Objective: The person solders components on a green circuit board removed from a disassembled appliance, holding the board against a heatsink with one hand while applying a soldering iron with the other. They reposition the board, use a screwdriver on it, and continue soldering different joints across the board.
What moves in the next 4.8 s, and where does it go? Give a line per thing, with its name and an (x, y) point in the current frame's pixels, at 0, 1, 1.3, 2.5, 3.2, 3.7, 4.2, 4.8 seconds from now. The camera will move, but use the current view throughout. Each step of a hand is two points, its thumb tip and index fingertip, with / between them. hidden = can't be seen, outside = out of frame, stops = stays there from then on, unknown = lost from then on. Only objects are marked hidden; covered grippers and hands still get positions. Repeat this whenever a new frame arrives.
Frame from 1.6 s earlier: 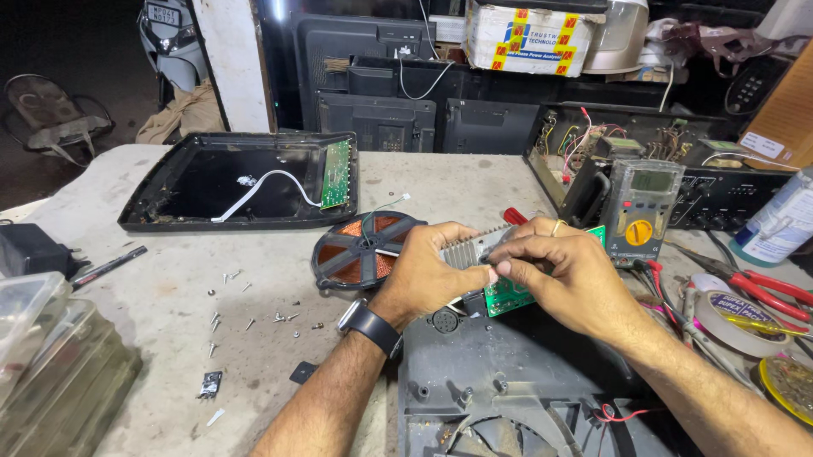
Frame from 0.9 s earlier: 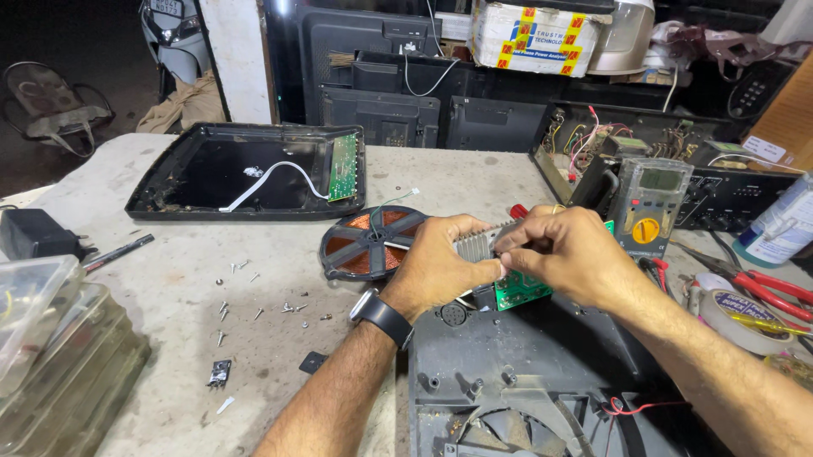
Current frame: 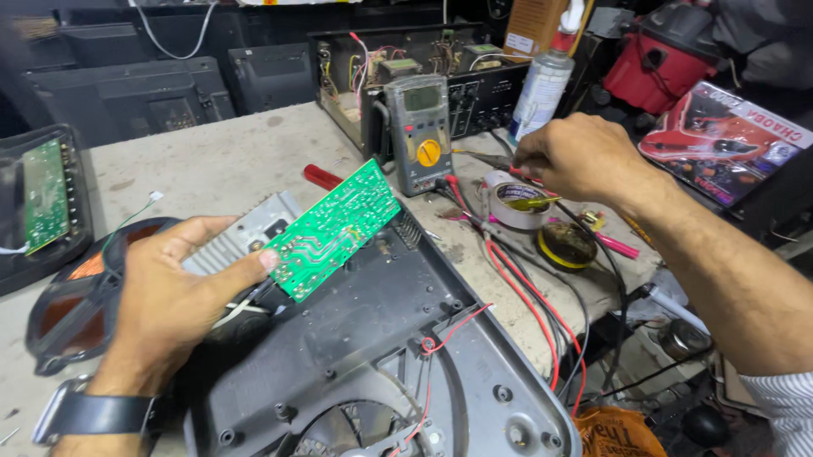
red-handled screwdriver: (325, 179) (325, 179) (333, 175) (432, 175) (426, 215) (409, 195) (413, 213) (424, 192)
left hand: (266, 261)/(257, 234) (271, 259)/(257, 233) (278, 250)/(263, 223) (286, 241)/(270, 217) (287, 239)/(271, 214) (282, 237)/(266, 211) (286, 241)/(271, 197) (287, 244)/(273, 205)
right hand: (528, 175)/(523, 163) (445, 219)/(443, 208) (420, 218)/(420, 199) (315, 219)/(318, 203) (315, 239)/(315, 224) (294, 239)/(296, 209) (291, 246)/(281, 226) (306, 227)/(311, 215)

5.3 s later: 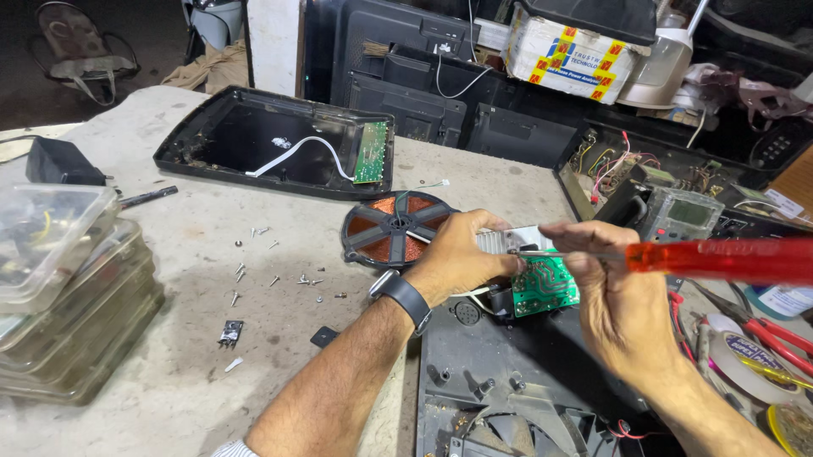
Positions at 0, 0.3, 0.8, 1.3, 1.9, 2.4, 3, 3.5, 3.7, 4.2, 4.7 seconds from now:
green circuit board with heatsink: (541, 274) (545, 273) (541, 282) (539, 279) (540, 283) (537, 281) (537, 284) (559, 279) (561, 278) (556, 275) (560, 250)
red-handled screwdriver: (667, 258) (672, 211) (658, 253) (657, 269) (664, 265) (652, 291) (655, 282) outside (706, 367) hidden hidden
left hand: (521, 268)/(508, 235) (517, 266)/(495, 230) (520, 272)/(517, 249) (521, 271)/(512, 249) (522, 270)/(514, 249) (520, 268)/(515, 251) (521, 271)/(515, 250) (518, 268)/(517, 250) (522, 274)/(518, 252) (541, 282)/(531, 242) (552, 283)/(548, 256)
right hand: (562, 256)/(567, 237) (578, 230)/(570, 224) (553, 254)/(554, 246) (563, 263)/(565, 246) (555, 260)/(576, 250) (555, 274)/(565, 253) (549, 264)/(560, 256) (803, 313)/(811, 275) (730, 360)/(744, 323) (482, 266)/(487, 228) (347, 287)/(332, 287)

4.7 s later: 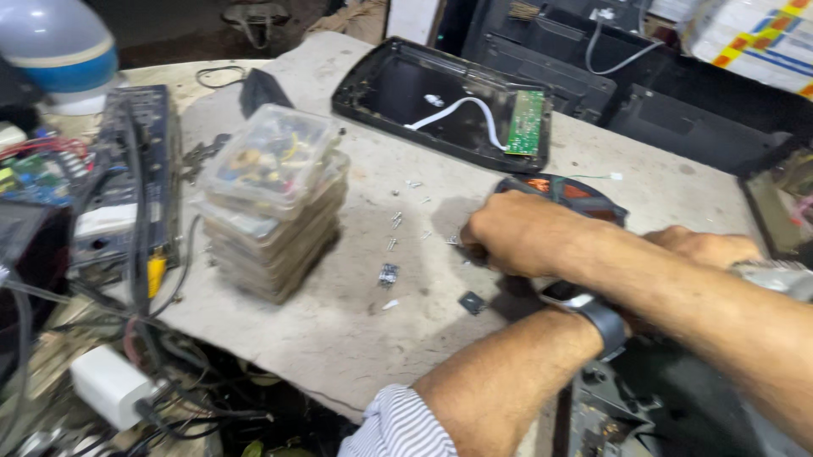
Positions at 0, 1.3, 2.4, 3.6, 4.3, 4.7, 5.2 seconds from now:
green circuit board with heatsink: (781, 279) (747, 311) (728, 318) (733, 325) (772, 328) (787, 327) (788, 322)
small metal screw: hidden (776, 323) (741, 286) (738, 289) hidden hidden (753, 298)
left hand: (759, 317)/(754, 282) (711, 301)/(712, 264) (721, 277)/(716, 261) (732, 284)/(728, 263) (722, 289)/(716, 267) (735, 284)/(732, 263) (730, 287)/(726, 266)
right hand: (498, 261)/(480, 257) (785, 327)/(780, 313) (756, 306)/(744, 288) (742, 303)/(763, 301) outside outside outside

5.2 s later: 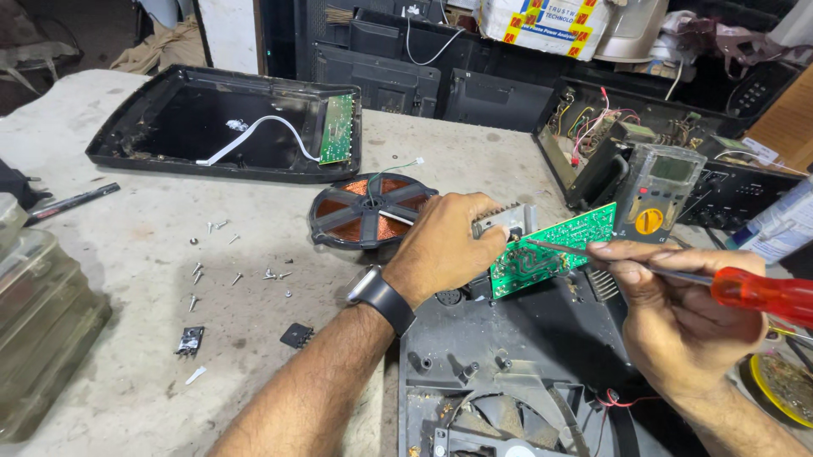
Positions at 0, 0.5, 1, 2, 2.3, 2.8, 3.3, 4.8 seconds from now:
green circuit board with heatsink: (544, 249) (544, 249) (543, 249) (540, 247) (537, 251) (561, 252) (565, 256) (566, 260)
red-handled screwdriver: (747, 291) (717, 295) (724, 282) (708, 324) (702, 301) (611, 399) (583, 353) (662, 412)
small metal screw: (518, 237) (517, 239) (516, 239) (519, 238) (519, 236) (535, 243) (532, 250) (521, 253)
left hand: (499, 234)/(498, 216) (498, 236)/(498, 220) (500, 232)/(502, 215) (503, 229)/(495, 218) (500, 229)/(494, 222) (512, 236)/(511, 224) (524, 243)/(517, 234) (521, 251)/(516, 230)
right hand: (628, 257)/(674, 247) (609, 265)/(651, 255) (611, 260)/(644, 246) (574, 277)/(600, 260) (571, 264)/(578, 250) (532, 313)/(570, 290) (583, 360)/(615, 328) (647, 432)/(680, 403)

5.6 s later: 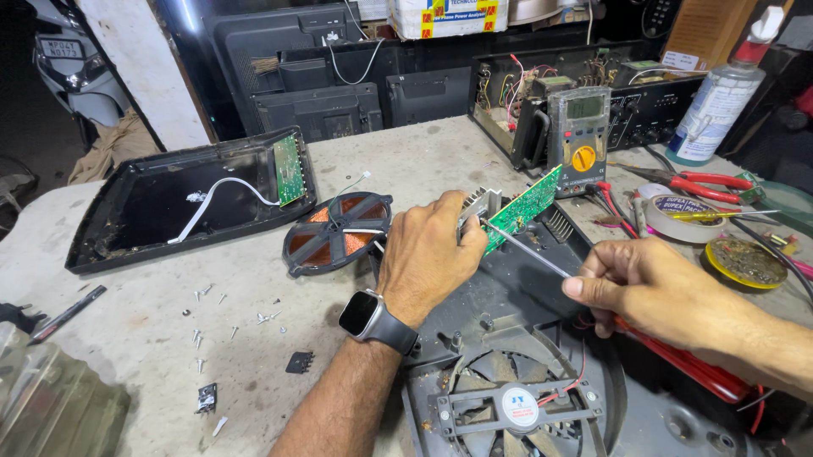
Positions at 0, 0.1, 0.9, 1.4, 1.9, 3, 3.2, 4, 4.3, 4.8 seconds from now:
left hand: (473, 219)/(465, 203) (473, 220)/(465, 205) (482, 225)/(475, 204) (480, 225)/(475, 203) (485, 236)/(476, 205) (488, 245)/(480, 197) (494, 250)/(503, 186) (485, 244)/(493, 228) (471, 250)/(457, 175) (479, 248)/(468, 213)
right hand: (571, 292)/(593, 300) (568, 284)/(589, 301) (538, 277)/(558, 294) (526, 261)/(551, 289) (517, 263)/(547, 288) (509, 241)/(525, 268) (511, 230)/(518, 262) (649, 366)/(633, 297) (634, 338)/(651, 319) (631, 350)/(660, 308)

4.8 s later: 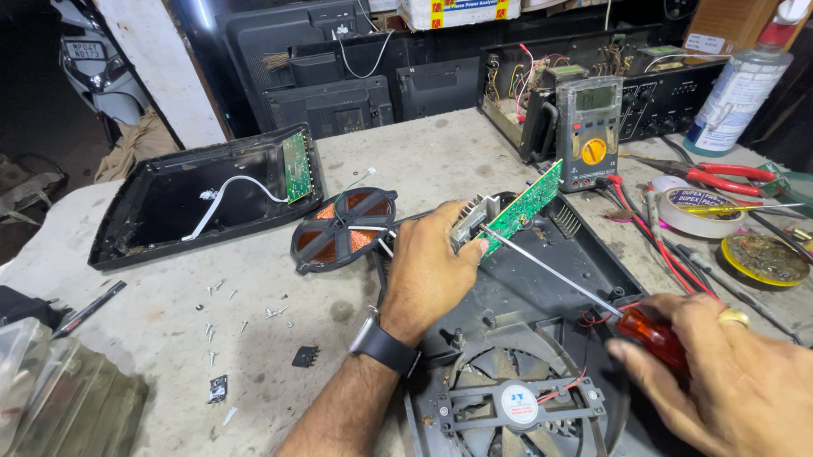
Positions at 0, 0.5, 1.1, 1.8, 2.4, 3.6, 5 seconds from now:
red-handled screwdriver: (640, 328) (647, 316) (650, 328) (648, 333) (639, 328) (647, 338) (632, 343)
right hand: (637, 349)/(667, 306) (637, 337)/(659, 305) (635, 346)/(660, 307) (631, 351)/(660, 315) (655, 338)/(659, 308) (657, 312)/(639, 326) (641, 361)/(643, 338)

